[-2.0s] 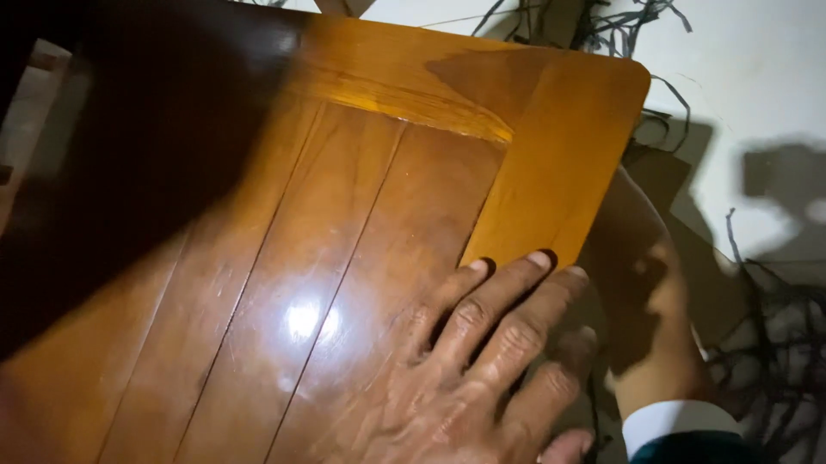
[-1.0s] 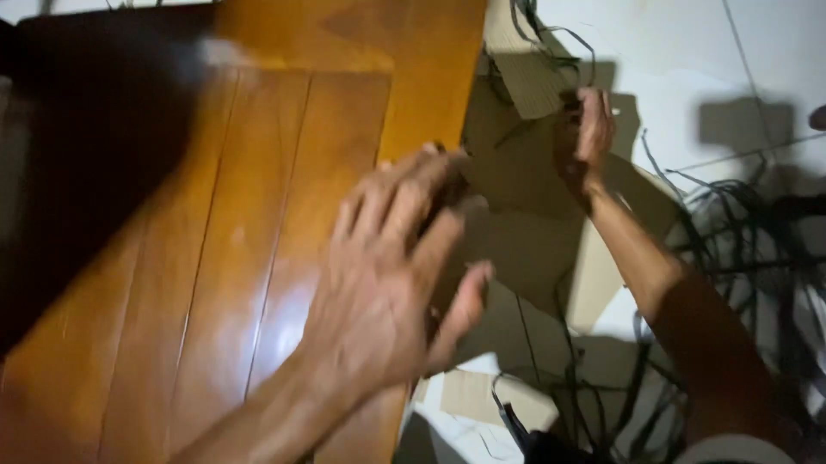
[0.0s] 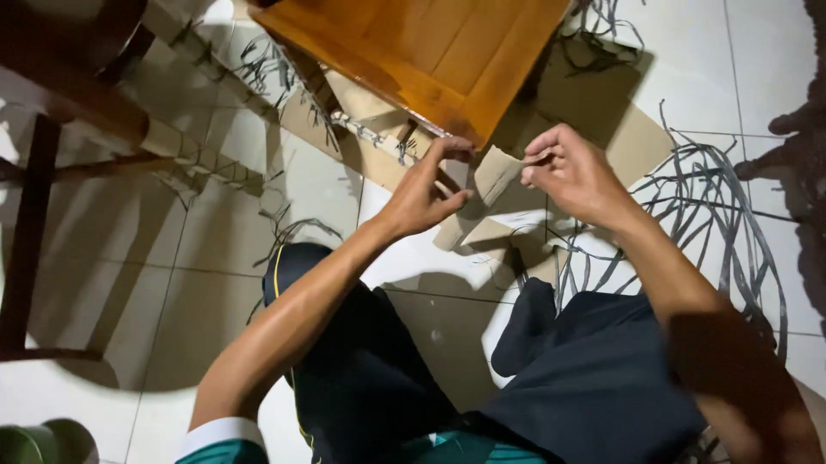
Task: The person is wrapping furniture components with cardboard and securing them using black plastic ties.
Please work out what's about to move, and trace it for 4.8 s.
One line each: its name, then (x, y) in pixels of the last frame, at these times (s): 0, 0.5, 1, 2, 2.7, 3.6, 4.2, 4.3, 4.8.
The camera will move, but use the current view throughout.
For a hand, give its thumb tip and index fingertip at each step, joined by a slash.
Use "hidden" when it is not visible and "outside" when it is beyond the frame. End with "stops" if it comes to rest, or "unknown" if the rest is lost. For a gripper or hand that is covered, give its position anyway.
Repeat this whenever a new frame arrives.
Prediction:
folded brown cardboard piece: (483, 191) (470, 187) (475, 188) (314, 212) (348, 199) (469, 157) (460, 157) (460, 159) (463, 169)
left hand: (465, 189)/(467, 145) (463, 176)/(456, 158) (443, 165)/(439, 157) (238, 143)/(248, 141) (305, 149)/(309, 142) (447, 128)/(438, 118) (443, 155)/(430, 138) (438, 184)/(427, 169) (351, 287)/(338, 278)
right hand: (532, 169)/(534, 151) (498, 166)/(513, 142) (492, 208)/(516, 177) (371, 242)/(361, 212) (371, 229)/(378, 198) (487, 153)/(525, 129) (470, 146)/(486, 148) (473, 146)/(489, 162) (478, 160)/(488, 142)

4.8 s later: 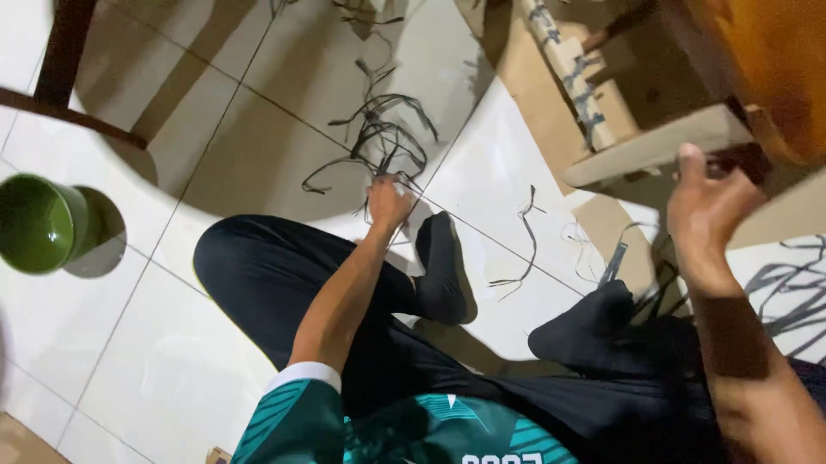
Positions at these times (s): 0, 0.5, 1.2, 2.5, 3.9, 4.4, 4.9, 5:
folded brown cardboard piece: (656, 147) (615, 135) (636, 141) outside (800, 243) (825, 240) outside outside
black plastic tie: hidden hidden (383, 138) (683, 155) (641, 121) (640, 124) (659, 148) (670, 147)
left hand: (408, 192)/(398, 175) (397, 139)/(385, 130) (399, 137)/(396, 132) (691, 168)/(685, 160) (648, 99)/(649, 114) (659, 101)/(660, 115) (644, 125)/(639, 127) (661, 137)/(653, 133)
right hand: (690, 148)/(715, 133) (689, 149)/(708, 137) (666, 148)/(676, 147) (696, 160)/(702, 152) (680, 159)/(690, 148) (681, 163)/(691, 152) (686, 162)/(697, 170) (696, 168)/(688, 171)

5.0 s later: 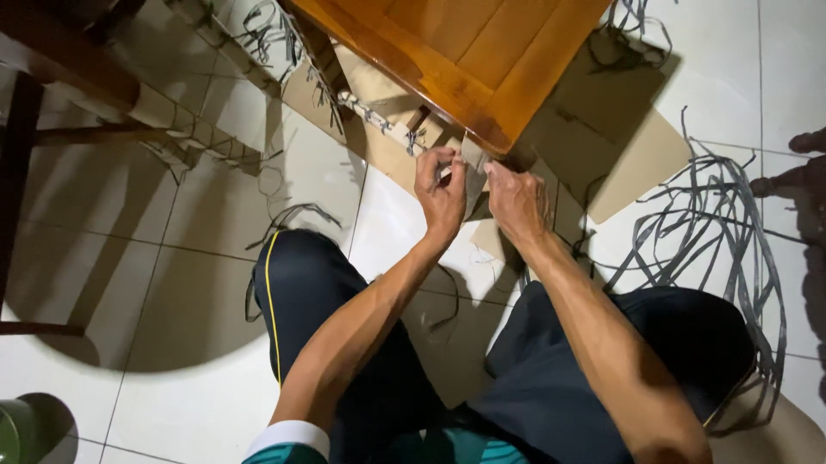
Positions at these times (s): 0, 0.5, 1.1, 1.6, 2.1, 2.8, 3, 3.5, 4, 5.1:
black plastic tie: (465, 162) (470, 168) (481, 162) (471, 157) (477, 158) (477, 159) (477, 158) (485, 158) (498, 158) (489, 156)
left hand: (453, 158)/(450, 158) (473, 165)/(466, 165) (484, 193)/(478, 189) (494, 200)/(492, 188) (473, 175)/(476, 159) (475, 164)/(480, 170) (461, 157)/(467, 162) (445, 156)/(452, 158) (492, 155)/(484, 153) (475, 153)/(469, 157)
right hand: (487, 169)/(489, 173) (494, 179)/(503, 180) (491, 177)/(491, 169) (493, 183)/(484, 169) (484, 175)/(481, 168) (491, 176)/(492, 172) (515, 173)/(519, 173) (520, 163)/(519, 166) (517, 166)/(518, 169) (503, 165)/(507, 163)

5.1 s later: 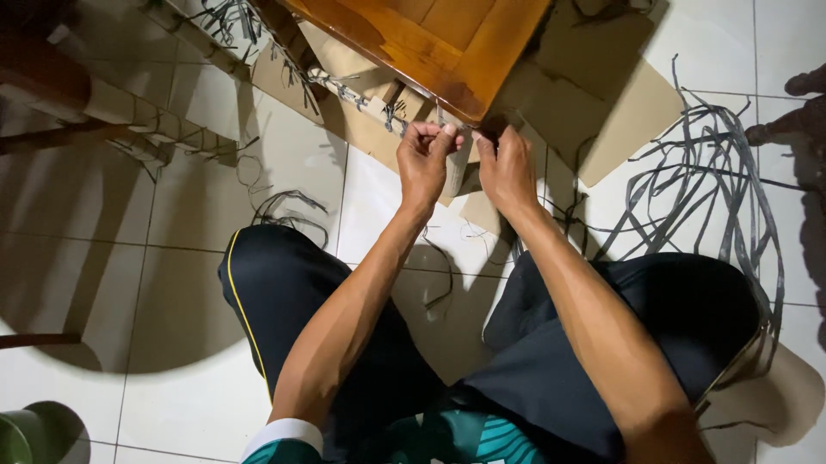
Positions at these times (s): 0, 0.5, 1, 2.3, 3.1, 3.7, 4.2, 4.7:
left hand: (447, 126)/(442, 131) (468, 129)/(462, 126) (462, 135)/(464, 135) (460, 132)/(462, 134) (465, 134)/(462, 125) (454, 123)/(453, 122) (458, 122)/(455, 118) (471, 119)/(462, 117)
right hand: (477, 135)/(481, 132) (485, 133)/(492, 131) (465, 155)/(464, 158) (472, 146)/(469, 139) (478, 131)/(466, 146) (490, 136)/(484, 134) (490, 133)/(491, 122) (485, 129)/(483, 124)

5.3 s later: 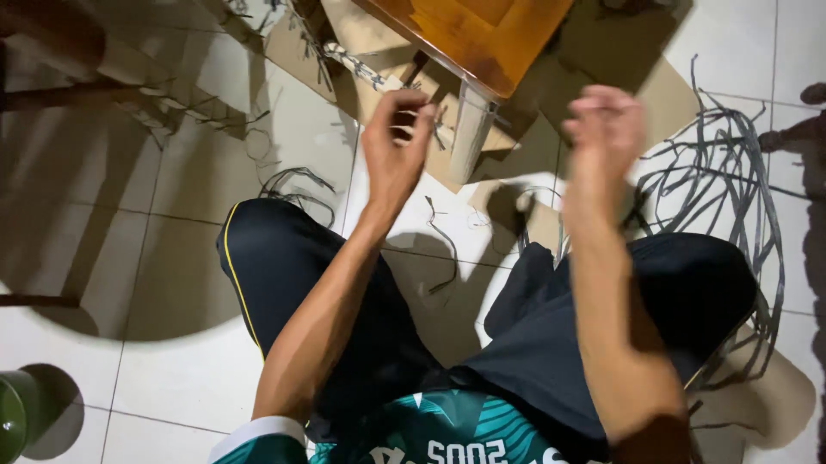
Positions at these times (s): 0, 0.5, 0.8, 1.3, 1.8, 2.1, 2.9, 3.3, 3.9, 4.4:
black plastic tie: (452, 247) (452, 247) (452, 247) (452, 247) (452, 247) (457, 246) (538, 174) (522, 174) (502, 157) (497, 169)
left hand: (430, 110)/(423, 102) (295, 375)/(290, 361) (296, 431)/(288, 412) outside (296, 317)/(296, 317) (275, 320)/(275, 318) (367, 248)/(365, 239) (478, 124)/(477, 103) (472, 147)/(462, 157) (478, 158)/(471, 169)
right hand: (589, 105)/(603, 96) (740, 362)/(742, 353) (749, 410)/(765, 398) (585, 351)/(612, 320) (475, 277)/(480, 267) (454, 255)/(477, 246) (543, 164)/(547, 162) (511, 135)/(506, 118) (530, 165)/(526, 165) (522, 182)/(522, 181)

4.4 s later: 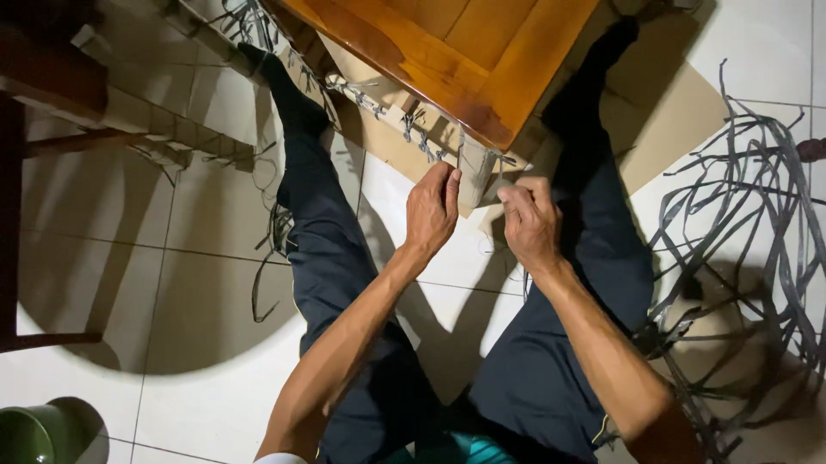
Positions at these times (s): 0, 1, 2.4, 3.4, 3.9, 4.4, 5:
black plastic tie: (480, 178) (468, 184) (478, 160) (483, 161) (488, 165) (486, 162) (483, 171)
left hand: (458, 170)/(453, 180) (485, 204)/(480, 200) (452, 160)/(453, 167) (470, 157)/(467, 153) (479, 159)/(480, 162) stops
right hand: (505, 191)/(506, 189) (492, 186)/(480, 171) (503, 172)/(504, 171) (499, 163)/(494, 168) (503, 165)/(496, 169) (499, 162)/(493, 169) (482, 181)/(477, 183)

